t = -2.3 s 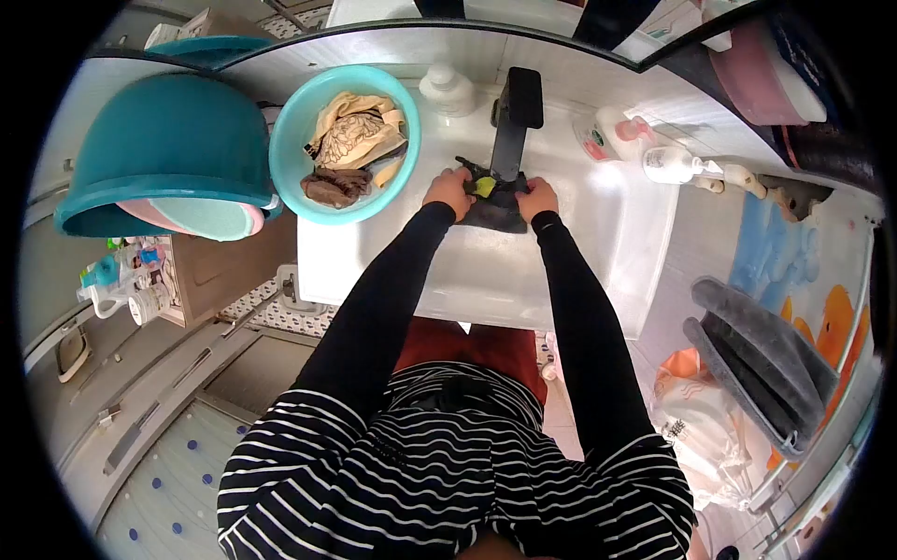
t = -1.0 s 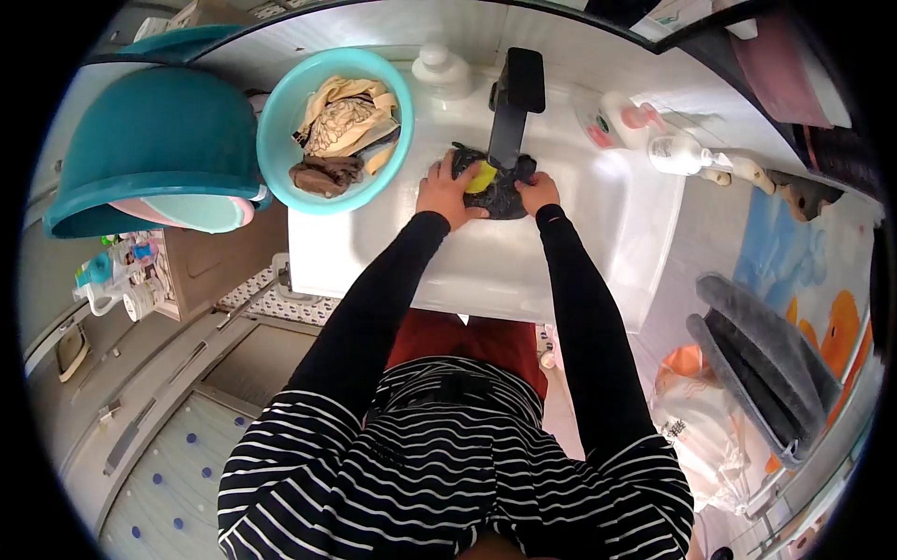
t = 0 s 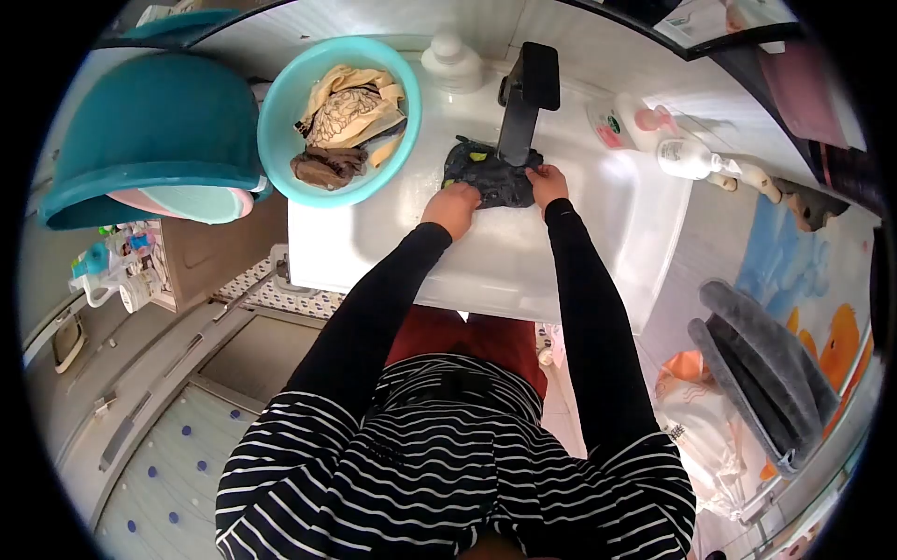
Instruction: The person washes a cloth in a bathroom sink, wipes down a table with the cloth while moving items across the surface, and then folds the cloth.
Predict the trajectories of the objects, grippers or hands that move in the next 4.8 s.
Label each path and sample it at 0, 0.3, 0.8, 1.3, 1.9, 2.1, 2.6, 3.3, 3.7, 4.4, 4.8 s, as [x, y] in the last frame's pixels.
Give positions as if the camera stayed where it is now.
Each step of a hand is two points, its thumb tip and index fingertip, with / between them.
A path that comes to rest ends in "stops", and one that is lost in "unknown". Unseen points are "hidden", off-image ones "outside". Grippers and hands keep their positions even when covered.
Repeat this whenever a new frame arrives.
left hand: [480, 202]/[472, 203] [467, 174]/[459, 164] [482, 194]/[481, 157] [483, 189]/[480, 171] [487, 184]/[496, 153] [490, 193]/[495, 159] [477, 179]/[484, 160] [479, 174]/[477, 163] [487, 170]/[486, 158] [486, 144]/[464, 150] [493, 208]/[486, 162]
right hand: [524, 169]/[534, 169] [531, 175]/[546, 162] [505, 207]/[508, 170] [511, 187]/[510, 172] [505, 188]/[511, 156] [497, 194]/[505, 161] [512, 189]/[508, 163] [501, 175]/[507, 169] [517, 171]/[520, 162] [531, 150]/[546, 156] [503, 204]/[510, 164]

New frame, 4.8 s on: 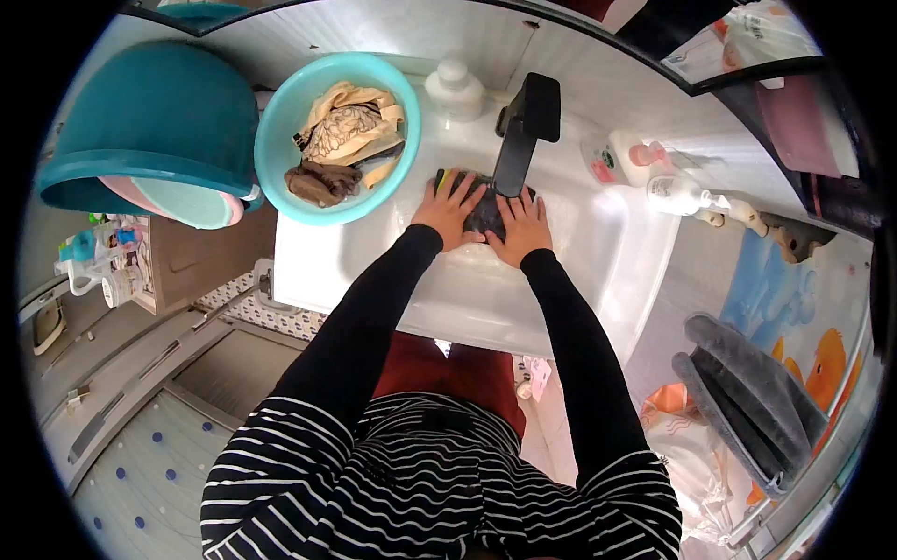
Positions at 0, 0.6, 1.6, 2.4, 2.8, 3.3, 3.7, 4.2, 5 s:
dark gray and yellow cloth: [485, 209] [490, 205] [491, 205] [492, 201] [482, 197] [491, 202] [490, 193] [469, 244] [493, 250]
left hand: [482, 238]/[478, 191] [471, 205]/[469, 198] [474, 209]/[475, 195] [478, 209]/[476, 195] [473, 218]/[488, 184] [470, 210]/[485, 186] [486, 202]/[482, 183] [468, 242]/[467, 246] [466, 280]/[456, 252]
right hand: [493, 234]/[502, 195] [510, 210]/[513, 198] [502, 213]/[505, 201] [496, 205]/[500, 197] [499, 226]/[501, 195] [524, 224]/[533, 200] [534, 207]/[541, 131] [473, 279]/[505, 225] [516, 263]/[509, 239]

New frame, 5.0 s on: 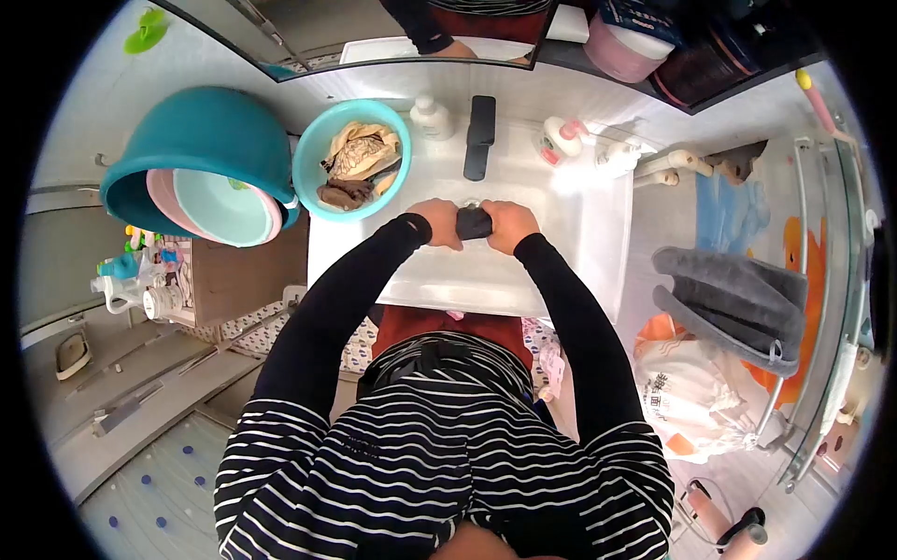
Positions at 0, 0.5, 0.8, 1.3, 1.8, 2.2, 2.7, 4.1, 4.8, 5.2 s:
dark gray and yellow cloth: [474, 223] [467, 214] [466, 223] [451, 231] [475, 228] [474, 225] [475, 237] [464, 237] [452, 241] [490, 273]
left hand: [457, 247]/[448, 229] [445, 218]/[442, 214] [441, 224]/[456, 207] [440, 245]/[454, 243] [465, 243]/[458, 231] [461, 226]/[456, 220] [464, 247]/[474, 225] [450, 238]/[447, 233] [439, 254]/[442, 232] [472, 296]/[482, 261]
right hand: [493, 230]/[485, 213] [481, 224]/[479, 218] [470, 243]/[472, 231] [474, 259]/[470, 215] [493, 235]/[484, 221] [484, 244]/[481, 234] [486, 245]/[502, 204] [473, 249]/[476, 252] [472, 239]/[502, 228] [500, 252]/[496, 257]

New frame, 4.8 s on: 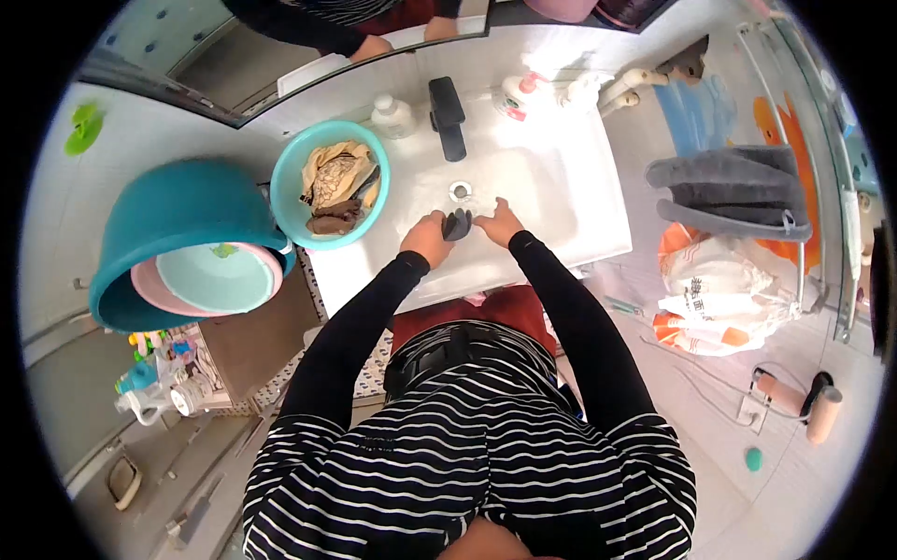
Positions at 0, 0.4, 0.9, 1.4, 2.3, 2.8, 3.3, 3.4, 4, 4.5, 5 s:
dark gray and yellow cloth: [455, 225] [503, 242] [601, 323] [643, 427] [588, 519] [565, 559] outside outside outside outside outside
left hand: [448, 243]/[442, 221] [495, 270]/[493, 233] [585, 320]/[587, 309] [647, 419]/[646, 411] [598, 519]/[592, 518] outside outside outside outside outside outside
right hand: [472, 217]/[495, 198] [506, 219]/[503, 226] [623, 319]/[615, 306] [654, 432]/[649, 426] [590, 527]/[589, 525] outside/[563, 557] outside outside outside outside outside

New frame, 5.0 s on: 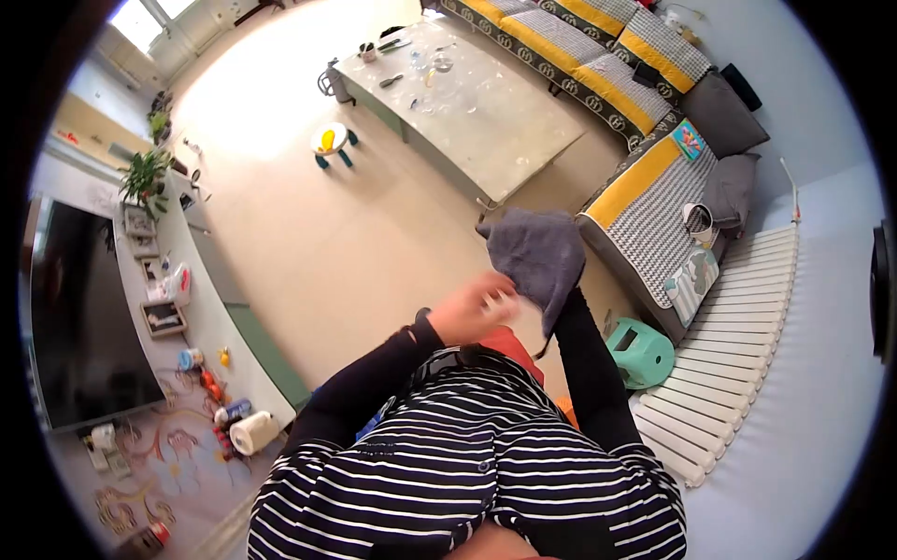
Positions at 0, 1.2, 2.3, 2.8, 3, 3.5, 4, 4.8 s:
dark gray and yellow cloth: [537, 259] [556, 108] [512, 131] [511, 150] [510, 151] [462, 129] [448, 123] [522, 116]
left hand: [512, 309]/[511, 291] [506, 121]/[501, 117] [530, 148]/[519, 137] [530, 159]/[515, 149] [527, 161]/[510, 153] [469, 148]/[461, 138] [444, 150]/[439, 140] [532, 132]/[524, 119]
right hand: [559, 235]/[531, 223] [580, 125]/[576, 119] [528, 143]/[520, 132] [525, 158]/[517, 142] [525, 162]/[514, 147] [470, 146]/[463, 136] [448, 140]/[441, 135] [540, 123]/[531, 119]

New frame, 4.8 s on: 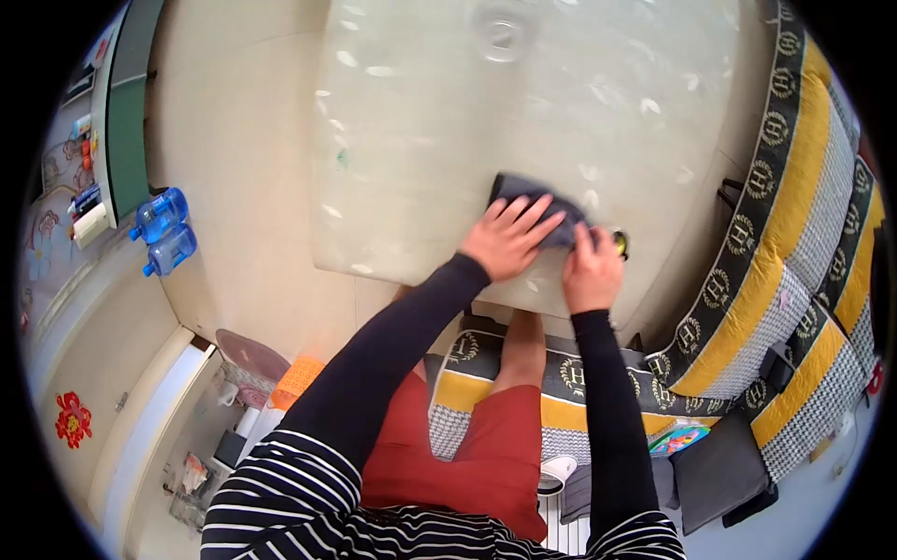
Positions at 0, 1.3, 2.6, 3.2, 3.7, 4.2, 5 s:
dark gray and yellow cloth: [552, 217] [455, 278] [558, 234] stops
clear drinking glass: hidden hidden hidden [398, 41] [424, 205] [436, 203] [436, 203]
clear pinkish drinking glass: [502, 32] [502, 32] [502, 32] [500, 91] [476, 214] [488, 205] [488, 205]
left hand: [536, 247]/[561, 214] [437, 306]/[433, 276] outside [415, 64]/[375, 24] [430, 224]/[411, 182] [440, 225]/[420, 161] outside
right hand: [579, 251]/[582, 225] [464, 302]/[459, 288] [476, 46]/outside [482, 111]/[510, 52] [471, 230]/[492, 184] [481, 234]/[522, 163] [603, 131]/[633, 102]

